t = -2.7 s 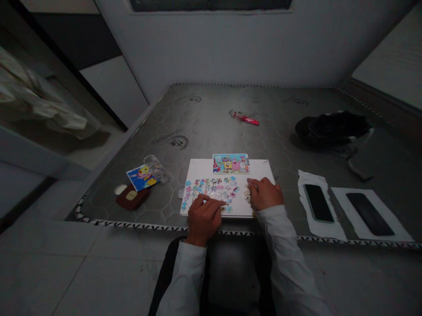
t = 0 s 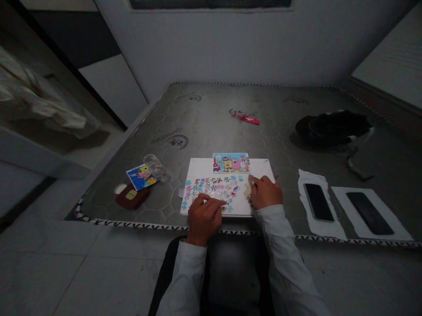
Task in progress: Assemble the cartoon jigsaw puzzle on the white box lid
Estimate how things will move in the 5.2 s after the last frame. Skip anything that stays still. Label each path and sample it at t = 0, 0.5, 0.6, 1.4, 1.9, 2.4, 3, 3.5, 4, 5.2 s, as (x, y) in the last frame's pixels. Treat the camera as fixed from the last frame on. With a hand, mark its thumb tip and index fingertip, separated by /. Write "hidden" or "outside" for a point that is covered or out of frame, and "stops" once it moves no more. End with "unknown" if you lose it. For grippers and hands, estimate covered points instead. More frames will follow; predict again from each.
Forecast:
blue-green patterned puzzle piece: hidden hidden hidden (258, 180) (258, 179) (253, 178) (250, 177) hidden hidden (249, 177)
right hand: (255, 186)/(249, 177) (258, 186)/(251, 179) (262, 185)/(257, 180) (259, 180)/(261, 184) (261, 180)/(259, 178) (255, 179)/(256, 178) (252, 182)/(250, 178) (243, 184)/(240, 179) (250, 182)/(248, 177) (261, 178)/(261, 178)

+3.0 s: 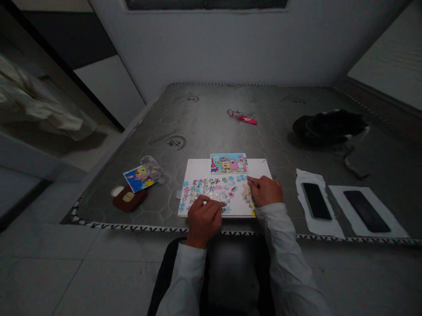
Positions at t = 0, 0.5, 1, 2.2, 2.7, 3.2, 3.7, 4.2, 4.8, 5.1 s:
dark blue puzzle piece: hidden hidden hidden (267, 183) (267, 185) (266, 185) (261, 182) (260, 179) stops
right hand: (250, 182)/(248, 179) (241, 184)/(238, 179) (248, 182)/(246, 177) (259, 178)/(258, 178) (258, 182)/(257, 180) (257, 184)/(256, 178) (260, 183)/(265, 186) (263, 186)/(261, 182) (248, 188)/(250, 187) (251, 184)/(255, 186)

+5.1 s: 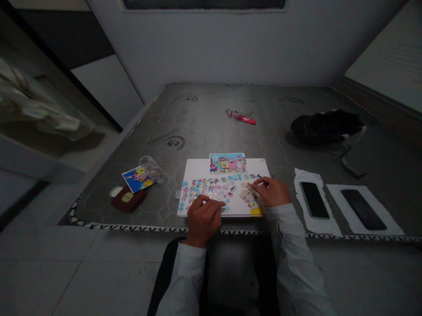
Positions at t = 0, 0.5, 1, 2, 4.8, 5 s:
left hand: (216, 206)/(226, 206) (216, 206)/(225, 206) (217, 206)/(226, 206) (219, 206)/(227, 206) (251, 196)/(254, 191) (250, 192)/(252, 190)
right hand: (251, 184)/(255, 186) (256, 189)/(261, 190) (256, 188)/(259, 188) (246, 185)/(250, 187) outside/(415, 197) (308, 182)/(297, 191)

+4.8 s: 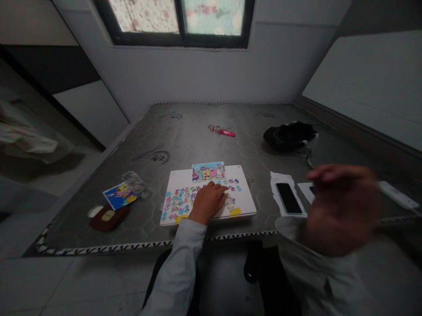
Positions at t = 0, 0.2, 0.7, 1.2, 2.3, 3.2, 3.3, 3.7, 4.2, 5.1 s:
left hand: (224, 196)/(227, 192) (225, 194)/(227, 192) (224, 188)/(224, 187) (223, 185)/(223, 184) (223, 195)/(225, 193) (221, 197)/(220, 194) (221, 195)/(220, 194) (222, 187)/(223, 189) (222, 193)/(222, 191) (220, 195)/(219, 193)
right hand: (331, 182)/(299, 173) (261, 177)/(256, 185) (245, 184)/(244, 191) (240, 187)/(238, 190) stops

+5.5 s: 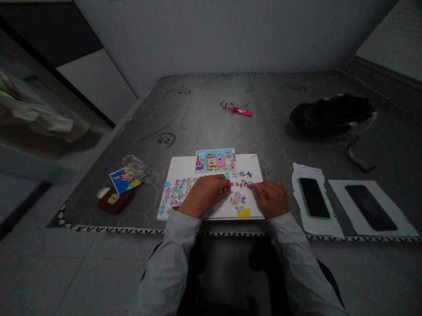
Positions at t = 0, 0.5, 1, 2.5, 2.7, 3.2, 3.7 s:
left hand: (228, 192)/(227, 191) (232, 198)/(229, 195) (234, 199)/(231, 195) (220, 204)/(222, 204) (219, 206)/(221, 203) (213, 194)/(211, 192) (219, 204)/(219, 199)
right hand: (255, 185)/(249, 187) (249, 195)/(243, 193) (243, 196)/(238, 192) (259, 191)/(252, 195) (242, 201)/(242, 207) (235, 202)/(236, 206) (262, 192)/(248, 196)

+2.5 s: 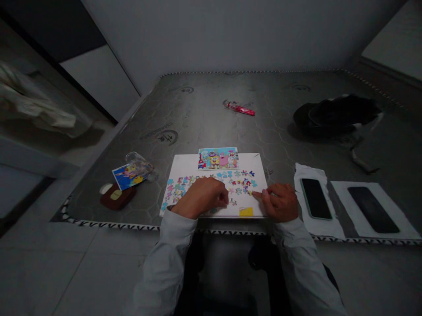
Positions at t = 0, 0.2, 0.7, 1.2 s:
left hand: (222, 203)/(225, 202) (222, 204)/(223, 202) (216, 192)/(214, 190) (221, 202)/(221, 197)
right hand: (262, 191)/(255, 194) (245, 200)/(244, 205) (238, 201)/(239, 204) (265, 191)/(251, 195)

